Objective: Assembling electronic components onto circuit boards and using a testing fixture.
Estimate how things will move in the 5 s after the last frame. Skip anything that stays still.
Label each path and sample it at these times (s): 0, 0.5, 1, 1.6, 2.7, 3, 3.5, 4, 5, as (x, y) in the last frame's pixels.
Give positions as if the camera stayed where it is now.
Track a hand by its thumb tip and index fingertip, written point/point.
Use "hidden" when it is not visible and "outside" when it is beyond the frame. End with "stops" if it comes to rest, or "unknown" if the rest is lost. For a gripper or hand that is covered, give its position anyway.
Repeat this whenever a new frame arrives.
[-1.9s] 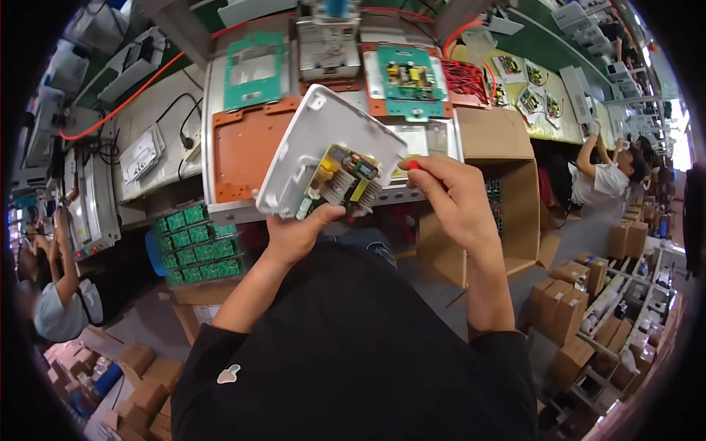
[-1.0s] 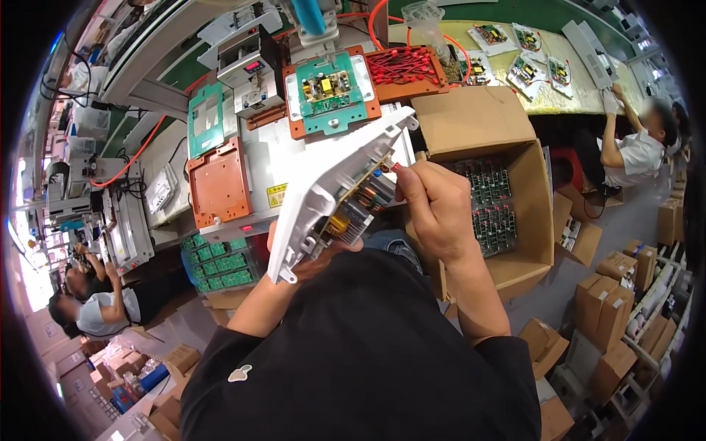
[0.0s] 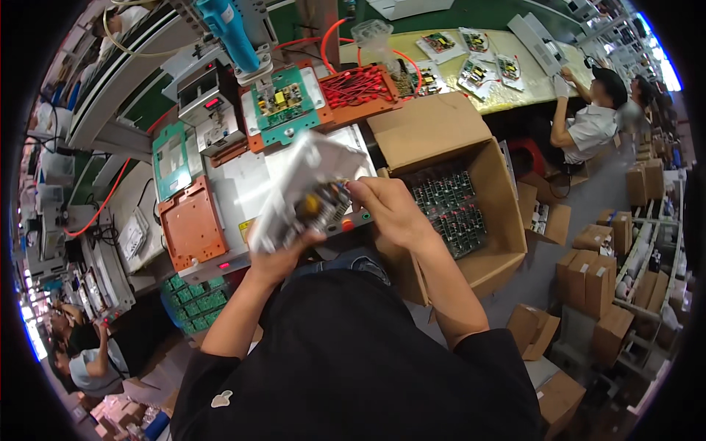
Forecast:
white housing with circuit boards: (307, 194) (456, 156) (467, 67) hidden hidden hidden hidden hidden hidden
red connector wire: (347, 185) (484, 161) hidden hidden hidden hidden hidden hidden hidden
white plastic housing: hidden hidden hidden (143, 249) (210, 231) (187, 237) (196, 235) (193, 214) (164, 224)
narrow green circuit board: hidden hidden hidden hidden hidden hidden hidden (200, 218) (168, 242)
left hand: (321, 234)/(303, 197) (388, 201)/(392, 191) (354, 254)/(355, 230) (165, 275)/(155, 263) (222, 265)/(226, 249) (186, 271)/(188, 252) (196, 267)/(191, 246) (238, 224)/(226, 198) (256, 244)/(243, 231)
right hand: (359, 187)/(360, 197) (464, 180)/(461, 167) (473, 83)/(474, 73) (507, 161)/(504, 158) (472, 249)/(468, 245) (479, 235)/(478, 232) (480, 227)/(483, 214) (311, 183)/(313, 180) (245, 150)/(242, 137)

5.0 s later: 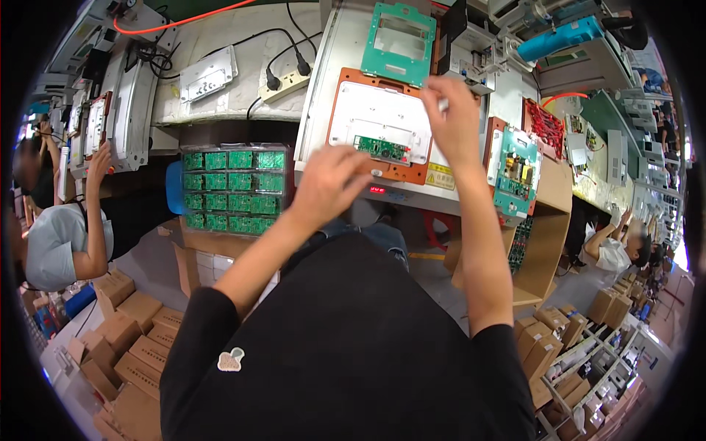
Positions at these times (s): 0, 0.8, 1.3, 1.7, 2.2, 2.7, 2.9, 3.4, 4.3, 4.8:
power board with yellow transformer: hidden hidden hidden hidden hidden hidden hidden hidden (394, 111) (402, 123)
green hinged fixture lid: (399, 44) (385, 125) (383, 122) (385, 120) (381, 125) (371, 124) (377, 135) (413, 86) stops
left hand: (367, 175)/(367, 156) (356, 188)/(351, 187) (376, 167)/(369, 157) (371, 168)/(369, 163) (380, 171)/(376, 154) (389, 147)/(388, 141) (397, 150)/(401, 143) (286, 210)/(267, 203) (373, 145)/(376, 117) (353, 133)/(355, 114)
right hand: (419, 93)/(423, 80) (399, 183)/(390, 170) (407, 166)/(400, 156) (404, 166)/(396, 155) (407, 167)/(396, 157) (419, 160)/(402, 147) (437, 162)/(425, 152) (441, 240)/(430, 237) (402, 147)/(406, 121) (391, 142)/(395, 117)

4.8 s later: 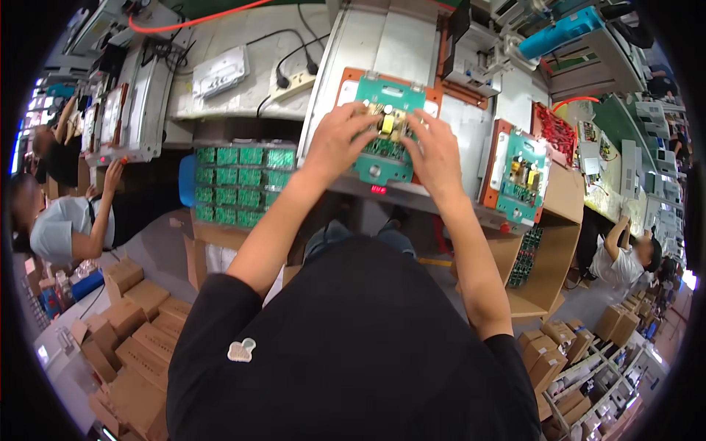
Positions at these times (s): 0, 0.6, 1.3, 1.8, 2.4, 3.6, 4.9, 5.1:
power board with yellow transformer: (388, 122) (387, 58) stops
green hinged fixture lid: (524, 179) (524, 179) (524, 179) (541, 140) (546, 120) stops
white housing with circuit boards: (526, 175) (526, 175) (526, 175) (526, 175) (486, 154) (389, 198) (395, 193) (399, 181)
red connector wire: hidden hidden hidden hidden hidden hidden (452, 182) (440, 195)
left hand: (368, 134)/(370, 116) (290, 173)/(280, 142) (401, 177)/(412, 160) (392, 155)/(402, 142) (371, 161)/(379, 151) (365, 209)/(367, 179) (408, 229)/(406, 195) (404, 231)/(400, 193)
right hand: (406, 144)/(411, 120) (492, 226)/(499, 221) (465, 184)/(479, 189) (527, 107)/(533, 101) (469, 127)/(470, 121) (521, 114)/(524, 110) (458, 190)/(464, 184) (447, 199)/(451, 190)

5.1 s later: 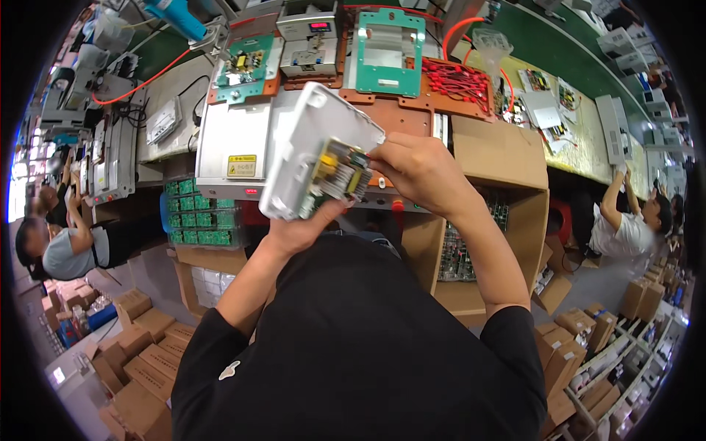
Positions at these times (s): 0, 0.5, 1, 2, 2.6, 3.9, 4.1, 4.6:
white housing with circuit boards: (321, 154) (445, 180) (552, 156) hidden hidden hidden hidden hidden
red connector wire: (368, 161) (495, 206) hidden hidden hidden hidden hidden hidden
white plastic housing: hidden hidden hidden (185, 115) (470, 191) (482, 148) (457, 145) (471, 140)
narrow green circuit board: hidden hidden hidden (534, 275) (518, 297) (511, 153) (519, 142) (464, 159)
left hand: (340, 198)/(330, 166) (418, 198)/(416, 181) (368, 240)/(379, 221) (188, 133)/(188, 124) (429, 214)/(456, 194) (437, 143)/(442, 120) (439, 151)/(441, 132) (429, 156)/(433, 142)
right hand: (377, 163)/(377, 154) (460, 210)/(462, 191) (581, 190)/(570, 181) (547, 278)/(543, 274) (530, 285)/(530, 278) (507, 155)/(502, 146) (516, 147)/(513, 138) (464, 145)/(461, 145)

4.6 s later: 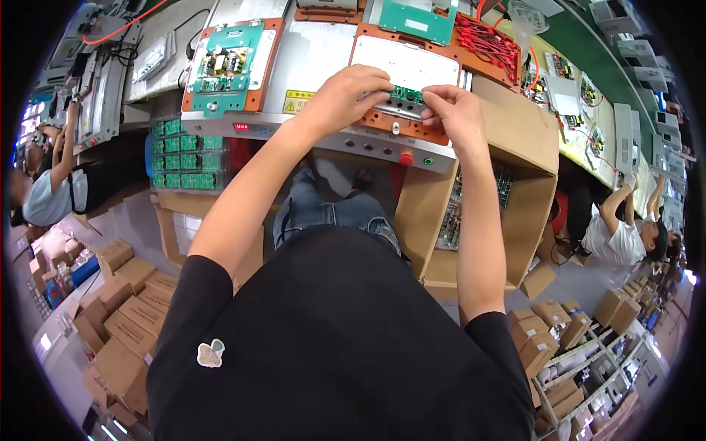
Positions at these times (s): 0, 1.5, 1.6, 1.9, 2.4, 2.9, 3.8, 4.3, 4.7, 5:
green hinged fixture lid: (418, 18) (418, 18) (418, 18) (406, 76) (424, 14) stops
power board with yellow transformer: hidden hidden hidden hidden hidden hidden (407, 87) (422, 90) (426, 9) (426, 9)
left hand: (383, 97)/(390, 84) (375, 145)/(373, 138) (368, 149)/(364, 141) (416, 123)/(417, 120) (264, 115)/(267, 115) (259, 138)/(249, 131) (386, 114)/(392, 85) (390, 104)/(395, 84) (348, 153)/(340, 142) (353, 151)/(345, 142)
right hand: (424, 93)/(422, 94) (429, 140)/(420, 129) (425, 141)/(416, 129) (448, 136)/(439, 126) (376, 122)/(355, 126) (388, 200)/(362, 203) (436, 124)/(444, 101) (419, 105)/(425, 84) (465, 150)/(464, 143) (454, 161)/(453, 154)

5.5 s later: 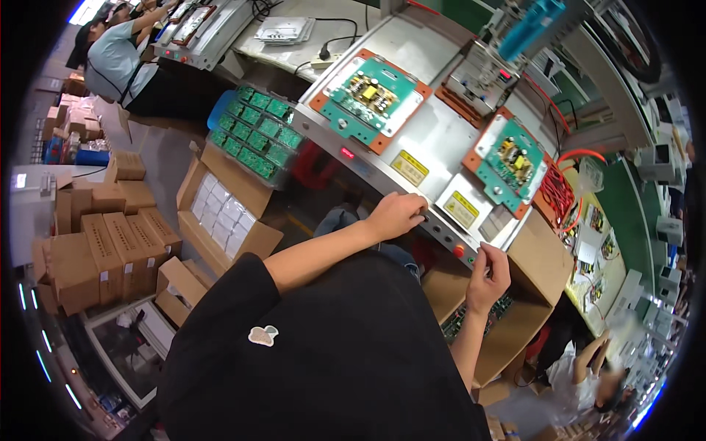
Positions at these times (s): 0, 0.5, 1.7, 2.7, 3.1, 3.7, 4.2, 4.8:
white plastic housing: (372, 93) (372, 93) (346, 190) (440, 164) (441, 157) (415, 183) (406, 166) (492, 314)
narrow green circuit board: (359, 108) (359, 108) (305, 211) (417, 209) (400, 198) (382, 221) (383, 199) (488, 304)
power board with yellow transformer: (372, 93) (372, 93) (332, 197) (437, 182) (443, 183) (427, 201) (405, 178) (496, 315)
green hinged fixture lid: (367, 99) (373, 103) (413, 50) stops
red connector wire: hidden hidden hidden (551, 195) (477, 190) (460, 184) (426, 185) hidden
left hand: (420, 214)/(418, 208) (375, 169)/(376, 158) (307, 186)/(323, 162) (403, 187)/(405, 150) (410, 199)/(408, 155) (401, 217)/(402, 184) (381, 184)/(381, 153) (403, 267)/(418, 258)
right hand: (482, 252)/(482, 246) (419, 228)/(419, 219) (431, 188)/(435, 181) (550, 208)/(554, 194) (483, 203)/(486, 197) (464, 198)/(471, 194) (431, 198)/(434, 199) (474, 321)/(482, 321)

